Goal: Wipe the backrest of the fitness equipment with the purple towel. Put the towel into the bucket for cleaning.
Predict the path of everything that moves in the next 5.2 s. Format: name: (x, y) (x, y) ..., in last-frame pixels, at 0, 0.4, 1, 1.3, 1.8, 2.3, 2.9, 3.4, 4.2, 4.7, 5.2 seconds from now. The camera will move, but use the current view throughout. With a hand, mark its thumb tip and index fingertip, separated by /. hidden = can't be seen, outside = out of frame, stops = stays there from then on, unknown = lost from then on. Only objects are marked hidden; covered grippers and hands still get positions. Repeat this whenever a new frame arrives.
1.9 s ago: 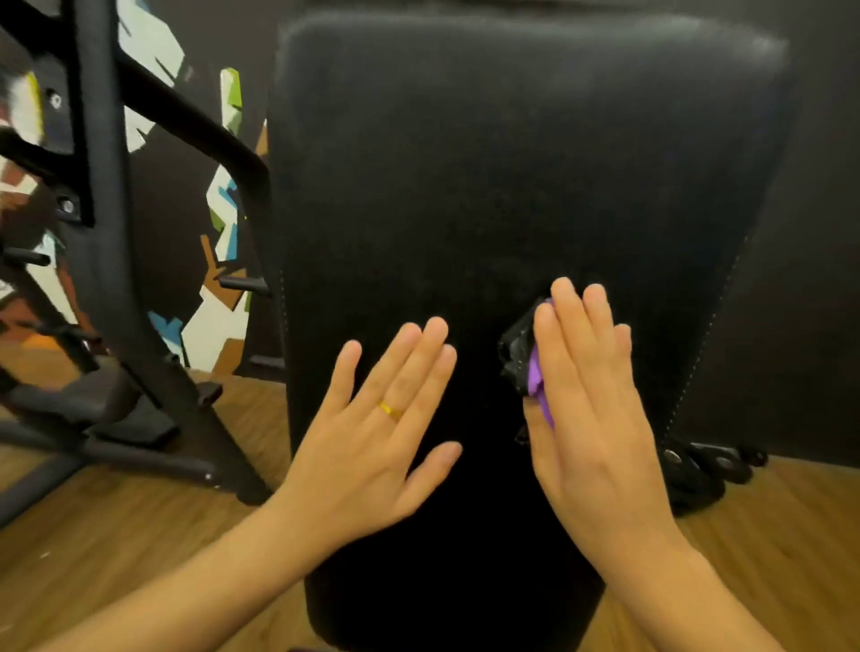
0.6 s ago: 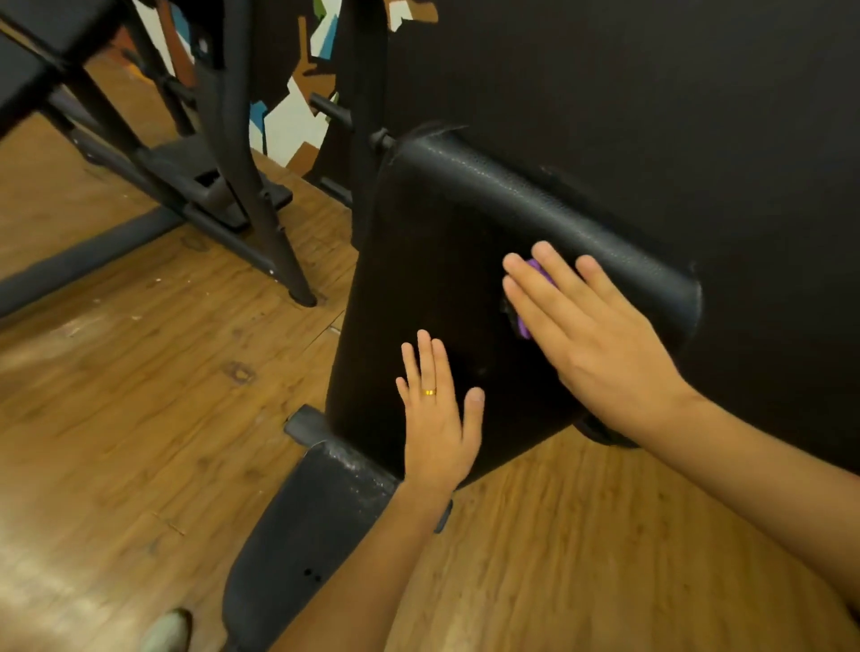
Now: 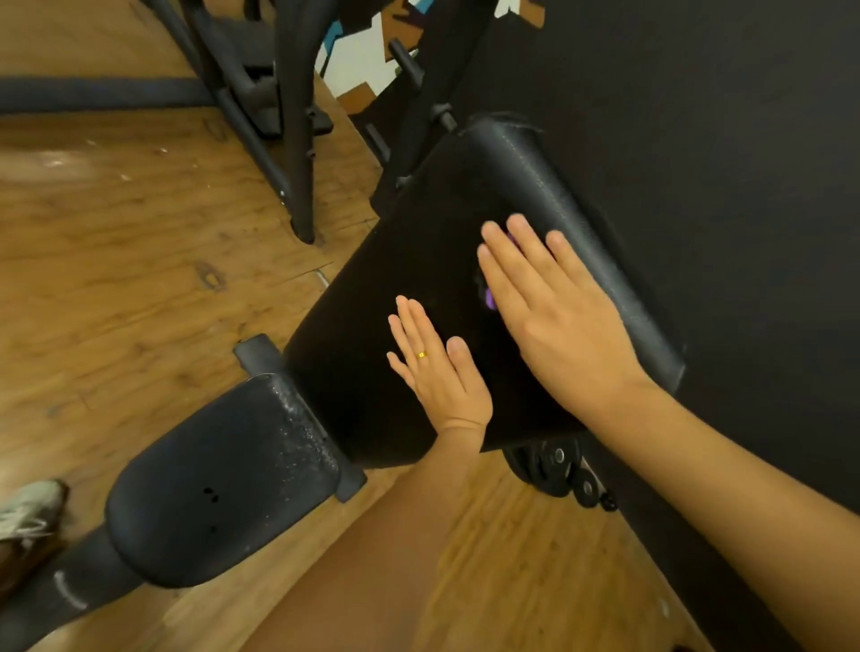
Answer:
purple and gray towel: (490, 288) (513, 353) (479, 353) (406, 254) hidden hidden hidden hidden hidden hidden hidden
left hand: (443, 335)/(408, 306) (442, 337)/(407, 303) (375, 370)/(381, 305) (284, 171)/(346, 67) unknown
right hand: (523, 297)/(494, 237) (552, 375)/(516, 314) (468, 356)/(513, 284) (399, 193)/(404, 77) unknown

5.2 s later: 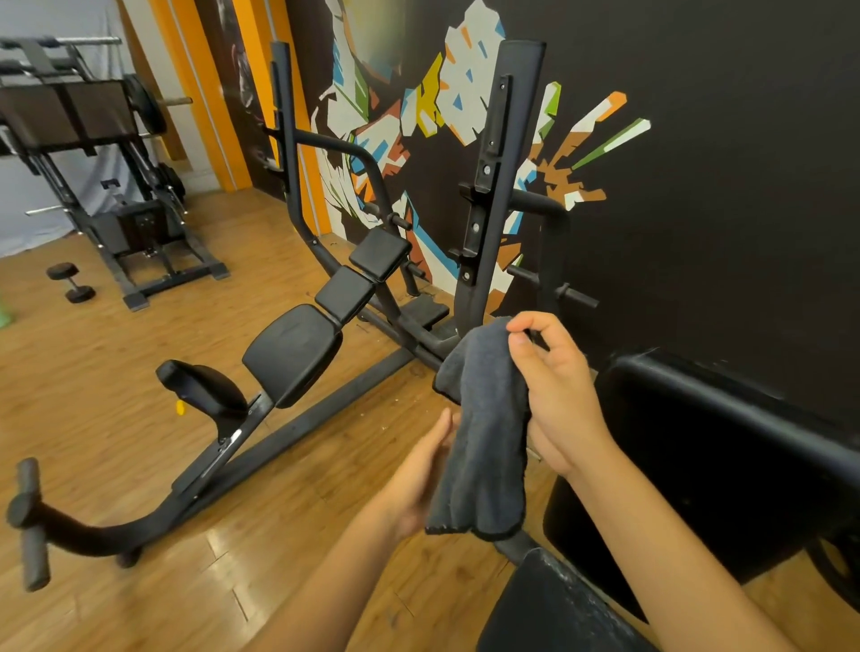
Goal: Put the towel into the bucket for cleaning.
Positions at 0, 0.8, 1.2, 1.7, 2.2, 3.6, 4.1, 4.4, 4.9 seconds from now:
purple and gray towel: (484, 425) (455, 437) (457, 423) (450, 423) (450, 445) (309, 469) (126, 491) (27, 485) outside
left hand: (458, 411)/(480, 425) (398, 401)/(405, 387) (407, 391)/(404, 404) (451, 408)/(444, 380) (427, 408)/(420, 358) (277, 506)/(303, 438) (93, 531)/(114, 470) outside/(9, 468) outside
right hand: (505, 336)/(500, 324) (513, 417)/(500, 395) (506, 392)/(502, 394) (466, 420)/(445, 387) (463, 446)/(451, 405) (378, 450)/(374, 395) (196, 466)/(196, 413) (98, 454)/(100, 406) (1, 408)/(5, 371)

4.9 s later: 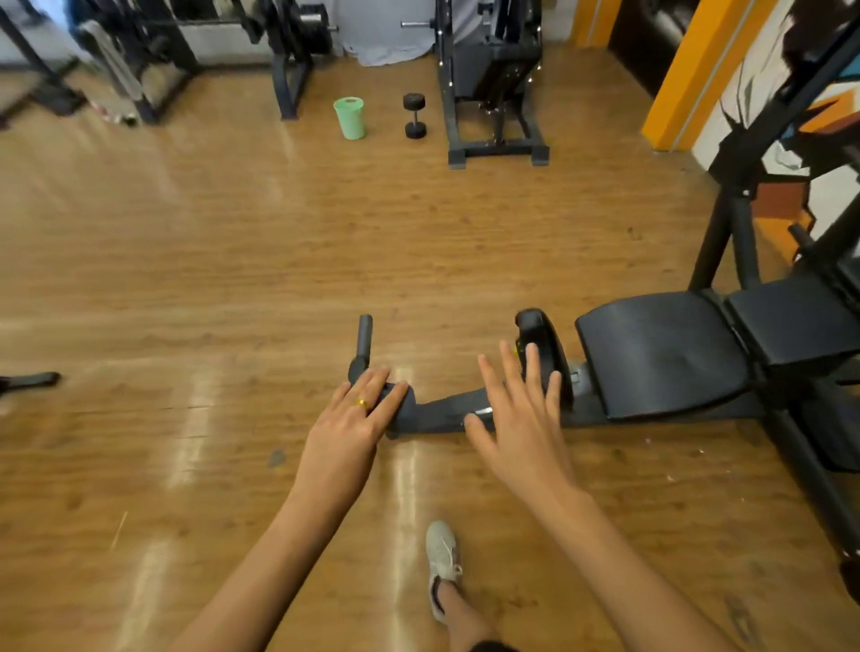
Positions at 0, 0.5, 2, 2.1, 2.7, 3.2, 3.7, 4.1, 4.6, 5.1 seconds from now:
purple and gray towel: (399, 409) (304, 266) (280, 41) (280, 30) outside outside outside (338, 8) (341, 6) (349, 50)
left hand: (355, 433)/(392, 389) (270, 279)/(303, 254) (262, 47)/(279, 30) (263, 36)/(279, 20) outside outside outside (333, 8)/(342, 3) (338, 9)/(344, 5) (345, 49)/(349, 47)
right hand: (471, 413)/(487, 354) (356, 252)/(368, 211) (303, 34)/(311, 11) (301, 23)/(310, 3) outside outside (333, 3)/outside outside (343, 8)/(345, 2) (351, 52)/(354, 51)

